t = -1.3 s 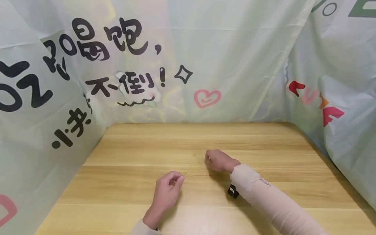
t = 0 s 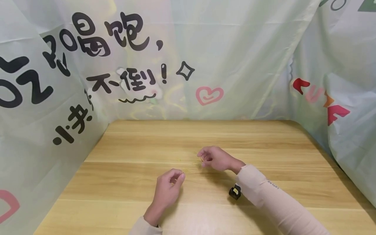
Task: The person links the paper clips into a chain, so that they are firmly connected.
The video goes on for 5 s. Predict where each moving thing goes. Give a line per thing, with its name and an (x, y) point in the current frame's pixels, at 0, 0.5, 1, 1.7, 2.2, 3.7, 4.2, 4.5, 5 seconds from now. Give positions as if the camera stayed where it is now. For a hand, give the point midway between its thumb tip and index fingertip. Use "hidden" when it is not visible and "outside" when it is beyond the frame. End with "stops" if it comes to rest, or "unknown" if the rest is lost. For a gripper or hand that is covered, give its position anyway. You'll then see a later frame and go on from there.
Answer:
yellow paper clip: (201, 161) (197, 160) (192, 163) (186, 167) (185, 169) (189, 167) (185, 167) stops
right hand: (203, 161) (199, 162) (194, 164) (188, 169) (187, 171) (192, 167) (189, 169) (187, 172) (188, 169)

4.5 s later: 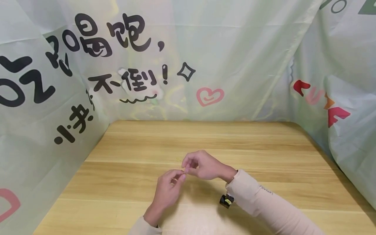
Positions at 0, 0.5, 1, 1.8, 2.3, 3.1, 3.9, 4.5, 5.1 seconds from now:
yellow paper clip chain: (184, 172) (184, 173) (184, 179) stops
right hand: (187, 172) (189, 169) (193, 156) (207, 146) (210, 152) (212, 158) (210, 160) (210, 158) (208, 155)

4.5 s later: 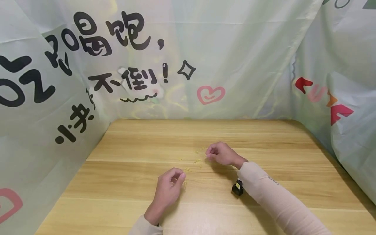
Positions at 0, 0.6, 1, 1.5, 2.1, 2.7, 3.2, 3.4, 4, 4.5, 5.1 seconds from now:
yellow paper clip: (205, 155) (204, 152) (203, 154) (201, 157) (199, 156) (197, 155) (198, 155) (198, 156) (196, 157) (194, 158) (196, 161)
right hand: (211, 157) (209, 154) (207, 155) (203, 159) (201, 157) (200, 156) (201, 156) (202, 157) (201, 158) (198, 157) (199, 162)

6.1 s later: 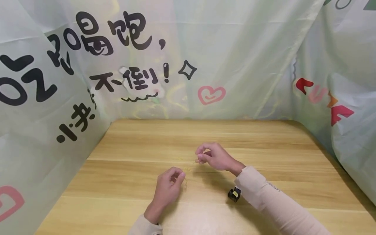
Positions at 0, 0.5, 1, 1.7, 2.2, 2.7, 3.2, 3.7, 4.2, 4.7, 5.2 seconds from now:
yellow paper clip chain: (186, 179) (186, 178) (185, 176) (186, 172) stops
yellow paper clip: (196, 158) (194, 157) (195, 158) (191, 163) (191, 164) (189, 165) (188, 167) (188, 167) (188, 168) (189, 166) (189, 164)
right hand: (200, 157) (197, 158) (196, 161) (193, 165) (192, 166) (191, 167) (190, 169) (189, 169) (189, 170) (193, 164) (192, 160)

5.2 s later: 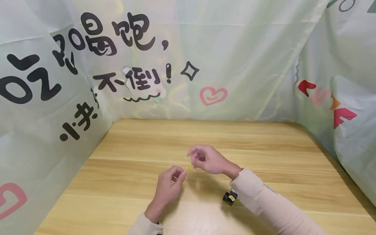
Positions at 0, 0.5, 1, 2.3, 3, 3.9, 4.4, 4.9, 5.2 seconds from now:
yellow paper clip chain: (186, 170) (186, 171) (185, 172) (181, 182) stops
right hand: (193, 160) (191, 163) (189, 165) (200, 157) (204, 168) (208, 170) (213, 168) (208, 168) (209, 167)

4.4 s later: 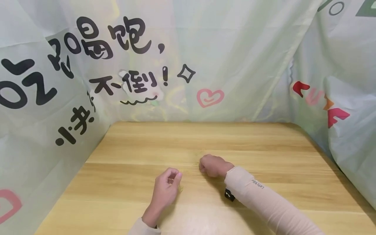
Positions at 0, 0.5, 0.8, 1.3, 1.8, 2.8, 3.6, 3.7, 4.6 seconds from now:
yellow paper clip: (199, 166) (199, 166) (199, 166) (199, 165) (197, 164) (198, 161) (196, 157) (196, 158) (192, 164)
right hand: (211, 170) (206, 170) (207, 169) (204, 166) (202, 165) (202, 161) (200, 158) (199, 160) (195, 164)

